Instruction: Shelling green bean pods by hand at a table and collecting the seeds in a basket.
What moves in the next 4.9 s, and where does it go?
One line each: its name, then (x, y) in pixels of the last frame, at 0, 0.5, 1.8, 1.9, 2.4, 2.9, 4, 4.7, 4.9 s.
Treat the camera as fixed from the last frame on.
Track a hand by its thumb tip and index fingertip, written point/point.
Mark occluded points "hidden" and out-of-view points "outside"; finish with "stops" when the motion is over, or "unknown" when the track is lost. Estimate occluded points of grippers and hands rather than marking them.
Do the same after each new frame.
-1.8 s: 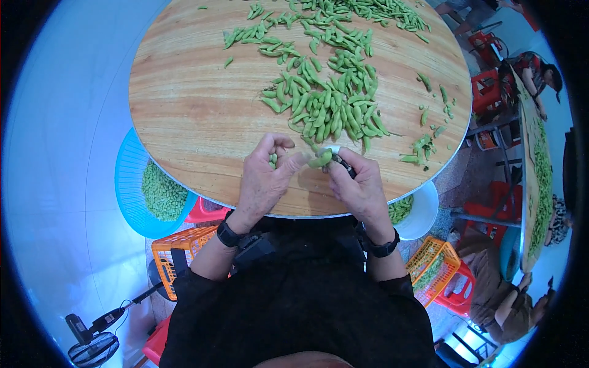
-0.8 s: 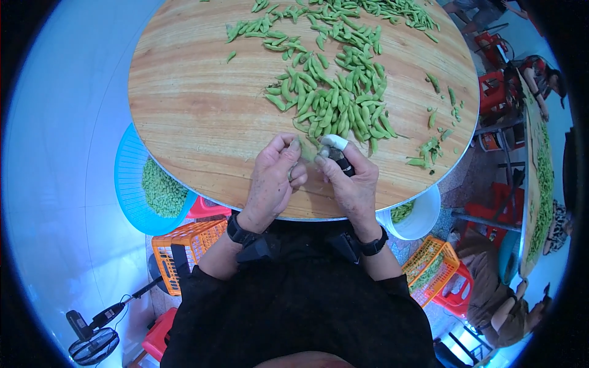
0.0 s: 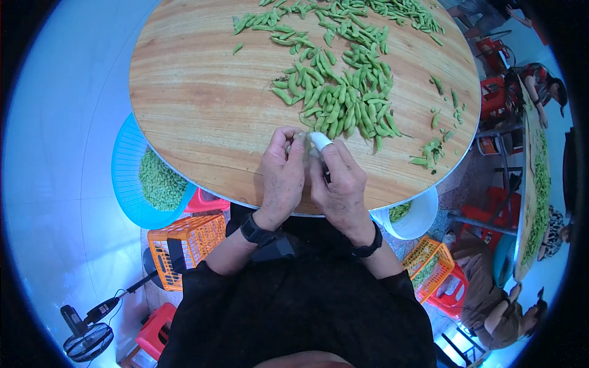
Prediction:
small black shelling tool: (324, 167) (348, 147) (351, 156) (353, 150) (436, 160) (456, 174) (342, 163) (337, 155) (325, 167)
green bean pod: (306, 147) (321, 145) (318, 160) (320, 157) (419, 162) hidden hidden hidden hidden
green bean pod: hidden hidden hidden hidden hidden hidden (317, 159) (309, 141) (304, 139)
left hand: (299, 136)/(304, 133) (307, 143)/(314, 139) (316, 164)/(325, 163) (315, 164)/(325, 163) (228, 144)/(239, 140) (243, 109)/(252, 97) (315, 164)/(318, 166) (303, 135)/(314, 139) (296, 127)/(308, 129)
right hand: (316, 159)/(316, 136) (336, 144)/(328, 129) (334, 155)/(325, 136) (335, 152)/(328, 131) (433, 163)/(431, 143) (452, 169)/(455, 155) (327, 161)/(315, 155) (321, 148)/(320, 136) (314, 154)/(315, 142)

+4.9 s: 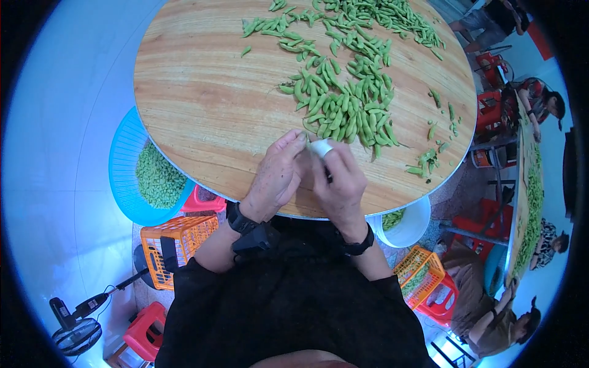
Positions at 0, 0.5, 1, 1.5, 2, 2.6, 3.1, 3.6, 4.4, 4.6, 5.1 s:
small black shelling tool: (326, 171) (335, 168) (344, 166) (451, 193) (374, 163) (345, 167) (351, 174) (341, 177) (349, 176) (343, 182) (414, 175)
green bean pod: (306, 144) (318, 143) (331, 151) (448, 182) hidden hidden hidden hidden hidden hidden hidden
green bean pod: hidden hidden hidden hidden (328, 139) (328, 164) (324, 167) (328, 156) (336, 159) (329, 161) (401, 163)
left hand: (299, 132)/(310, 135) (313, 142)/(324, 135) (324, 163)/(336, 140) (331, 130)/(328, 126) (326, 142)/(321, 138) (321, 167)/(323, 164) (319, 163)/(324, 172) (321, 162)/(327, 164) (326, 161)/(342, 147) (324, 164)/(339, 150) (322, 149)/(328, 142)
right hand: (315, 158)/(317, 147) (323, 156)/(328, 143) (334, 156)/(342, 140) (445, 184)/(452, 178) (369, 160)/(363, 145) (342, 162)/(328, 153) (336, 171)/(330, 162) (334, 167)/(333, 156) (342, 167)/(344, 150) (339, 168)/(340, 153) (409, 172)/(409, 157)

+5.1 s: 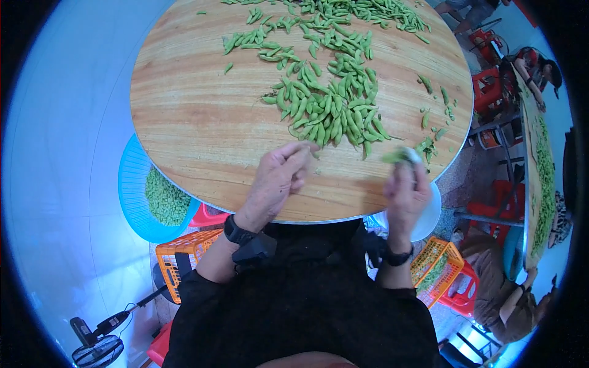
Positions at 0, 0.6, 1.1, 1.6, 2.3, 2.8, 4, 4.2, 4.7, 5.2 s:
small black shelling tool: (410, 167) (417, 175) (334, 165) (340, 174) (342, 171) (331, 177) (351, 165) (347, 174) (347, 171) (355, 158)
green bean pod: hidden (306, 138) (311, 159) (317, 166) (319, 169) (310, 175) (321, 167) (319, 172) (317, 177) (330, 161)
handful of shelled beans: hidden hidden (281, 167) (292, 175) hidden hidden hidden hidden hidden (307, 183)
left hand: (309, 153)/(317, 146) (306, 146)/(300, 141) (307, 167)/(305, 166) (317, 172)/(316, 176) (315, 168)/(321, 180) (314, 163)/(321, 166) (311, 167)/(325, 153) (309, 165)/(323, 157) (308, 173)/(325, 162) (306, 166)/(323, 159)
right hand: (404, 165)/(402, 150) (412, 172)/(411, 156) (322, 164)/(307, 153) (326, 170)/(319, 163) (323, 165)/(324, 146) (324, 165)/(325, 146) (333, 156)/(336, 142) (329, 163)/(335, 147) (326, 162)/(330, 144) (343, 149)/(340, 137)

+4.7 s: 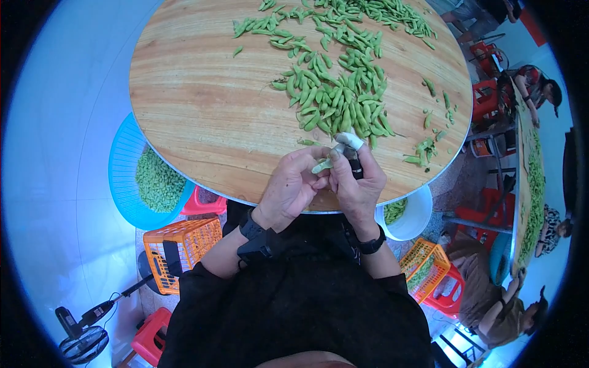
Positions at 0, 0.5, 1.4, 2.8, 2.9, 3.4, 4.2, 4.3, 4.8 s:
small black shelling tool: (353, 162) (361, 149) (349, 177) (366, 169) (359, 168) (340, 172) (339, 172) (338, 172) (340, 162)
green bean pod: (323, 166) (337, 151) (331, 162) hidden hidden hidden hidden hidden hidden
green bean pod: (307, 143) (307, 143) (307, 143) (317, 145) (319, 146) (320, 155) stops
left hand: (315, 162)/(331, 152) (313, 154)/(330, 149) (324, 157)/(327, 170) (313, 148)/(319, 138) (316, 148)/(320, 138) (312, 154)/(312, 159) (316, 156)/(315, 161) (315, 159)/(314, 161) (309, 152)/(312, 152)
right hand: (334, 151)/(338, 134) (351, 140)/(347, 128) (336, 163)/(344, 144) (358, 166)/(351, 150) (350, 166)/(342, 150) (326, 167)/(321, 151) (325, 169)/(320, 156) (327, 167)/(324, 156) (321, 160)/(321, 140)

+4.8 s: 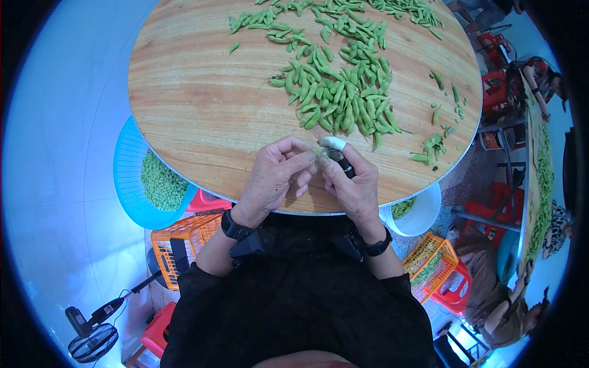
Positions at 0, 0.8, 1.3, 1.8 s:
small black shelling tool: (342, 162) (376, 160) (459, 192) (355, 156)
green bean pod: (320, 155) (359, 160) hidden hidden
green bean pod: hidden hidden (306, 122) (301, 136)
left hand: (310, 152)/(313, 152) (305, 153)/(313, 150) (304, 125)/(300, 115) (294, 135)/(293, 132)
right hand: (322, 159)/(323, 139) (361, 166)/(360, 137) (456, 185)/(461, 178) (342, 152)/(337, 136)

